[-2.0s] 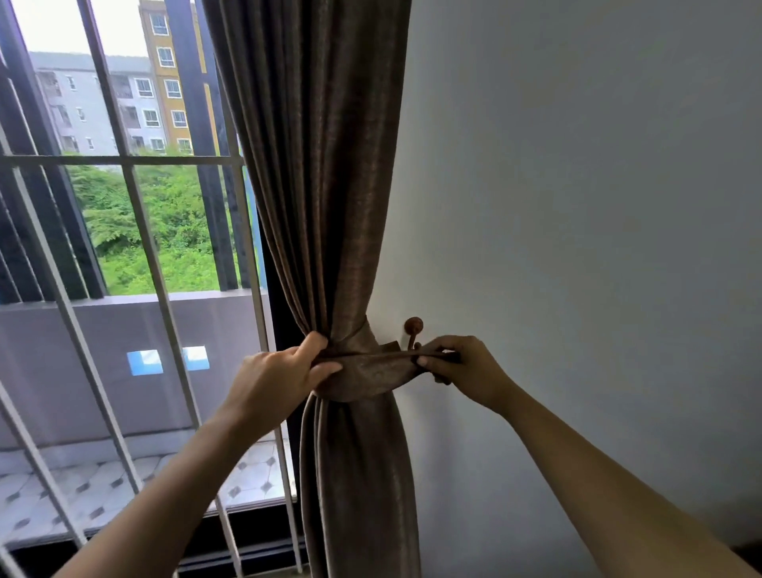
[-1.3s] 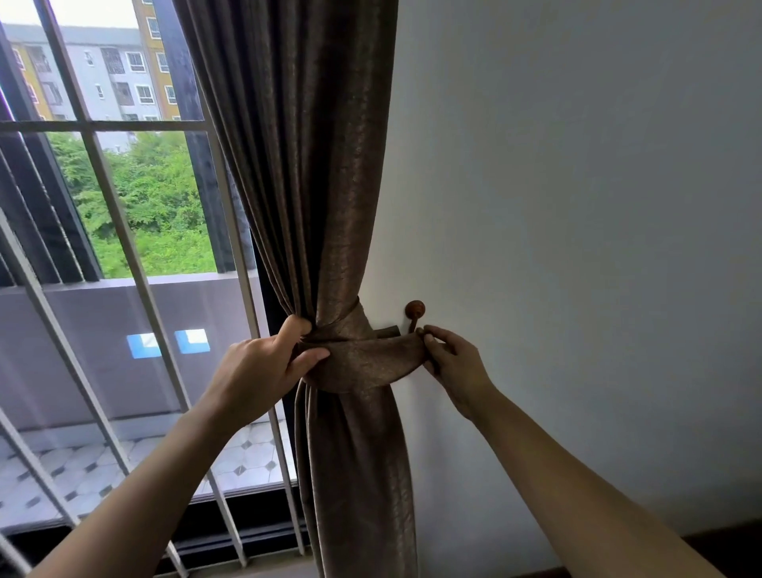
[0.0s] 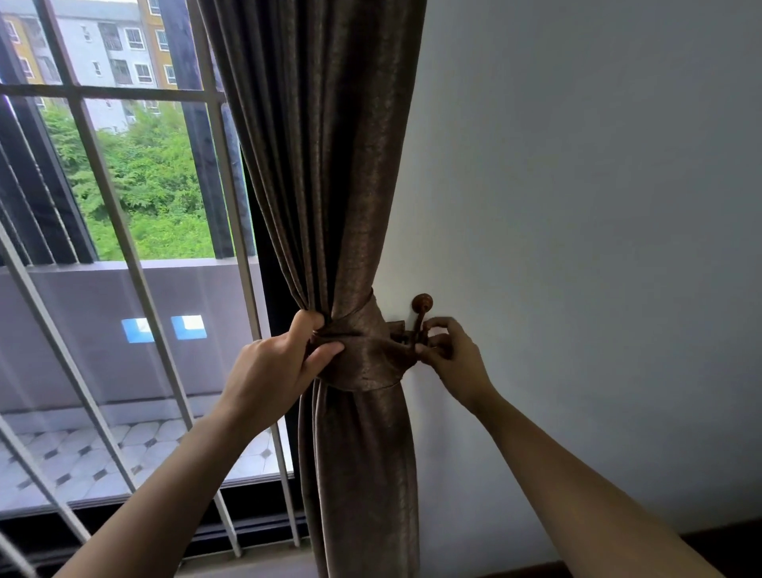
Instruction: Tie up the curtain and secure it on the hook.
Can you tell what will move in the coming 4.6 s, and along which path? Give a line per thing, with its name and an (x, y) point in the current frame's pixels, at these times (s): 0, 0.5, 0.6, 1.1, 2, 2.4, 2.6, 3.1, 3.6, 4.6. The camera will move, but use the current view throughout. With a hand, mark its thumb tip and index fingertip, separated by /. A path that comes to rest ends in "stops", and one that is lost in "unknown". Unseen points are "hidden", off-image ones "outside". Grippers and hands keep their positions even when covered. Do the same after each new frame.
brown pleated curtain: (329, 244) (336, 241) (335, 241) (352, 247) (389, 260) (375, 255) (378, 259) (372, 251) (376, 260) (368, 255)
brown fabric tieback: (363, 361) (366, 355) (366, 357) (365, 360) (383, 398) stops
left hand: (341, 347)/(318, 326) (346, 345)/(325, 324) (345, 346)/(324, 325) (303, 333)/(294, 325) (358, 427)/(376, 409) (333, 415)/(330, 401) (327, 411)/(333, 417) (337, 409)/(330, 420) (337, 418)/(328, 426) (333, 404)/(339, 392)
right hand: (416, 347)/(421, 329) (416, 339)/(415, 341) (419, 339)/(412, 342) (426, 311)/(425, 308) (380, 445)/(406, 410) (379, 431)/(395, 443) (396, 431)/(396, 441) (365, 439)/(381, 416) (355, 430)/(384, 410) (362, 412)/(363, 411)

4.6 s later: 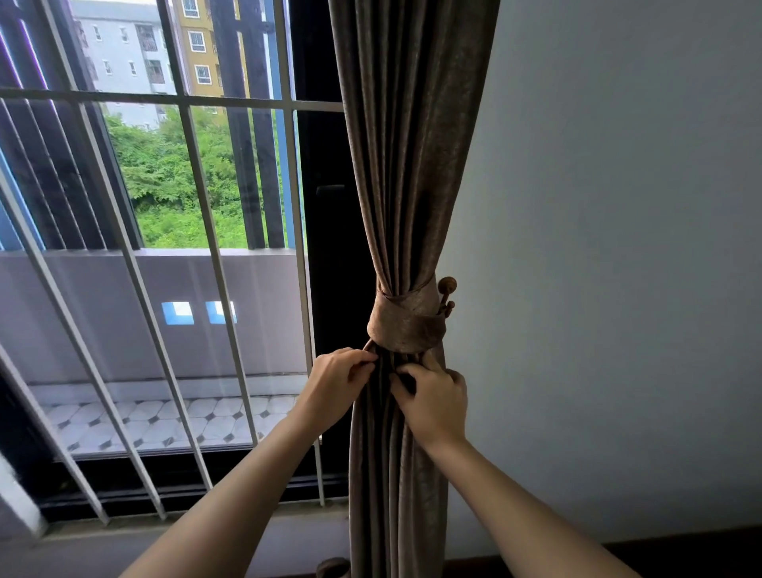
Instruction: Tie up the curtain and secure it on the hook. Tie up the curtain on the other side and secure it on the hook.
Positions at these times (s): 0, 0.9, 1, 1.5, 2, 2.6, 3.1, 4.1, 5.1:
brown pleated curtain: (405, 238) (431, 241) (432, 242) (429, 252) (428, 248) (423, 246) (423, 246) hidden hidden
left hand: (369, 364)/(374, 355) (413, 388)/(404, 394) (416, 390)/(408, 393) (394, 388)/(383, 404) (373, 410)/(367, 420) (287, 322)/(287, 316) (30, 296)/(12, 278) unknown
right hand: (393, 372)/(394, 372) (446, 372)/(434, 372) (443, 382)/(440, 385) (448, 389)/(453, 395) (449, 417)/(463, 432) (370, 340)/(359, 328) (94, 330)/(112, 283) outside unknown

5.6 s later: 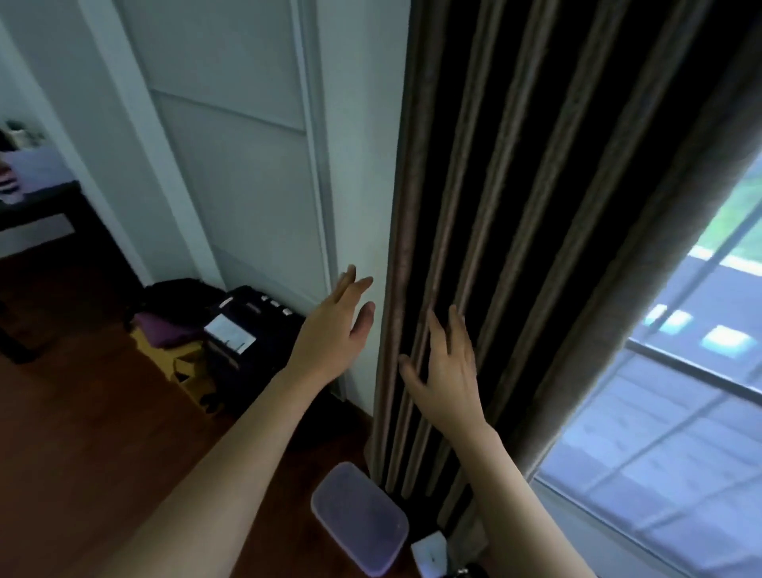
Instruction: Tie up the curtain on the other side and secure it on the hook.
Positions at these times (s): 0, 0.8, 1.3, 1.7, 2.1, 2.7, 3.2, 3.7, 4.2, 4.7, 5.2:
brown pleated curtain: (518, 262) (509, 264) (510, 260) (522, 268) (532, 271) (527, 264) (550, 266) (553, 278) (528, 266) (530, 264) (539, 272)
left hand: (373, 303)/(374, 274) (401, 244)/(421, 227) (379, 247)/(411, 233) (399, 261)/(404, 266) (420, 279)/(416, 276) (419, 269)/(406, 271) (428, 279)/(419, 284) (444, 295)/(431, 292) (420, 272)/(404, 275) (427, 277)/(411, 279) (448, 295)/(431, 291)
right hand: (402, 354)/(433, 305) (401, 289)/(435, 256) (391, 341)/(415, 305) (386, 347)/(401, 311) (389, 351)/(403, 319) (441, 299)/(466, 267) (408, 361)/(417, 331) (401, 361)/(415, 335) (474, 318)/(499, 283) (414, 358)/(427, 325) (410, 362)/(424, 328)

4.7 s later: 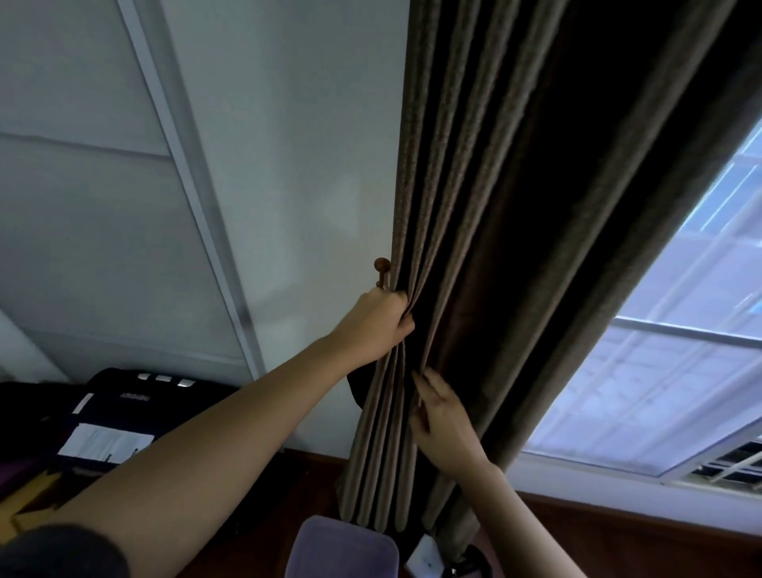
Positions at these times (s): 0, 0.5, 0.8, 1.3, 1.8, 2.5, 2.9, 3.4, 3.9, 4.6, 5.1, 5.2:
brown pleated curtain: (494, 268) (504, 274) (499, 278) (494, 280) (500, 282) (490, 282) (474, 275) (456, 268) (450, 274) (452, 271) (461, 240) (461, 237)
left hand: (409, 313)/(398, 323) (444, 328)/(421, 328) (437, 314)/(418, 320) (431, 314)/(419, 318) (444, 317)/(433, 323) (449, 309)/(428, 316) (445, 320)/(429, 331) (446, 310)/(431, 314) (446, 313)/(431, 315) (451, 315)/(433, 324) (445, 332)/(425, 339) (441, 332)/(419, 340)
right hand: (413, 404)/(412, 361) (408, 409)/(406, 365) (442, 392)/(444, 353) (449, 382)/(457, 340) (421, 416)/(420, 380) (512, 360)/(544, 329) (516, 328)/(518, 298) (462, 384)/(447, 334) (454, 380)/(437, 333) (420, 392)/(412, 346) (495, 276)/(448, 276) (495, 271)/(446, 273)

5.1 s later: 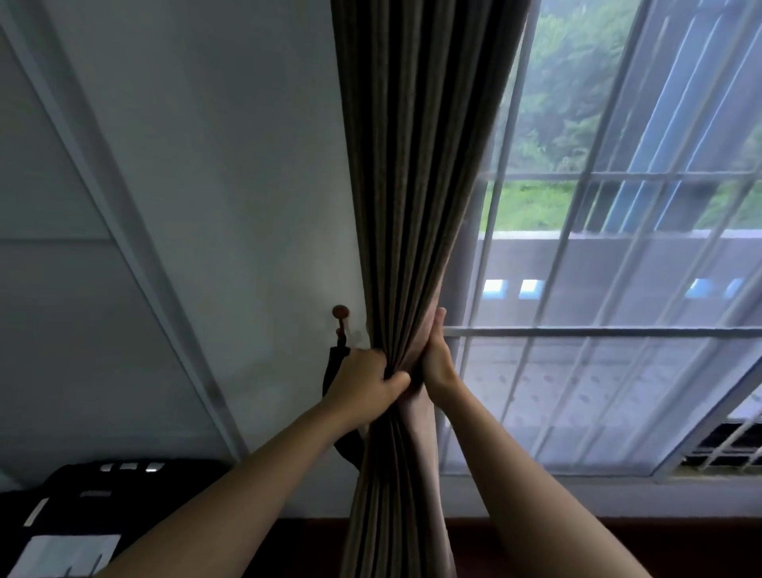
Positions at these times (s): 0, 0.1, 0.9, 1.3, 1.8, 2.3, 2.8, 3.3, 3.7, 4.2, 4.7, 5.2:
brown pleated curtain: (402, 280) (402, 278) (402, 278) (398, 279) (400, 278) (401, 290) (410, 281) (337, 287) (237, 275) (191, 287) (248, 273) (364, 278)
brown fabric tieback: (332, 372) (332, 372) (332, 372) (332, 372) (332, 372) (332, 372) (332, 372) (332, 372) (332, 372) (309, 403) (366, 390) (443, 353)
left hand: (402, 371)/(384, 381) (397, 372)/(378, 383) (385, 380)/(388, 350) (370, 358)/(358, 340) (390, 336)/(389, 339) (404, 371)/(406, 360) (432, 361)/(413, 337) (366, 363)/(360, 332) (273, 347)/(272, 319) (228, 323)/(226, 299) (280, 307)/(266, 284) (385, 323)/(375, 299)
right hand: (439, 309)/(398, 315) (438, 304)/(394, 313) (448, 307)/(419, 300) (440, 308)/(413, 298) (411, 363)/(388, 360) (390, 383)/(375, 373) (370, 392)/(364, 387) (353, 386)/(342, 383) (356, 384)/(354, 376) (329, 360)/(341, 358) (377, 376)/(388, 388) (427, 355)/(441, 352)

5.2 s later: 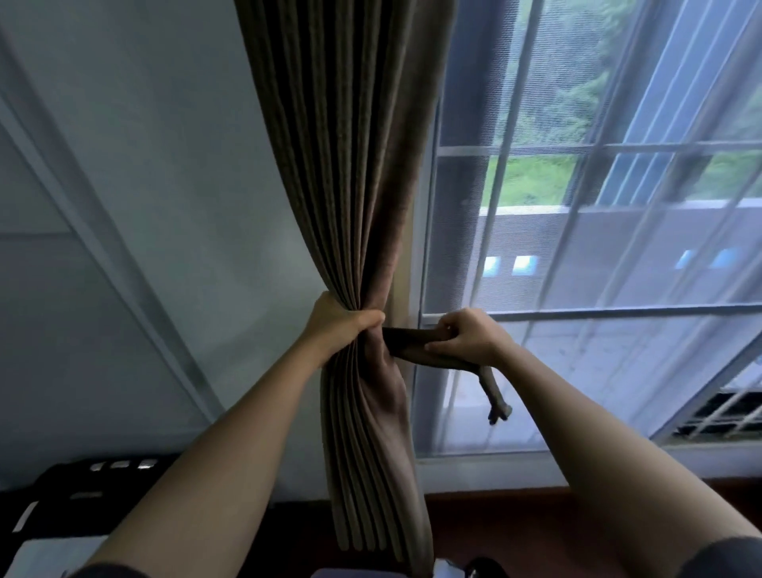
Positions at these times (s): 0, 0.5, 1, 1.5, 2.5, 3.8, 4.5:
brown pleated curtain: (357, 268) (389, 261) (416, 258) (418, 263) (413, 264) (404, 268) (409, 272)
brown fabric tieback: (450, 355) (496, 381) (415, 469) (371, 440) (385, 389) (407, 393) (408, 388)
left hand: (382, 316)/(370, 290) (413, 318)/(398, 302) (447, 310)/(411, 295) (455, 318)/(417, 300) (357, 377)/(373, 345) (379, 344)/(388, 338) (394, 379)/(392, 320)
right hand: (427, 347)/(442, 344) (444, 353)/(453, 340) (396, 390)/(399, 370) (391, 370)/(405, 366) (396, 358)/(419, 342) (394, 404)/(404, 349) (404, 398)/(412, 353)

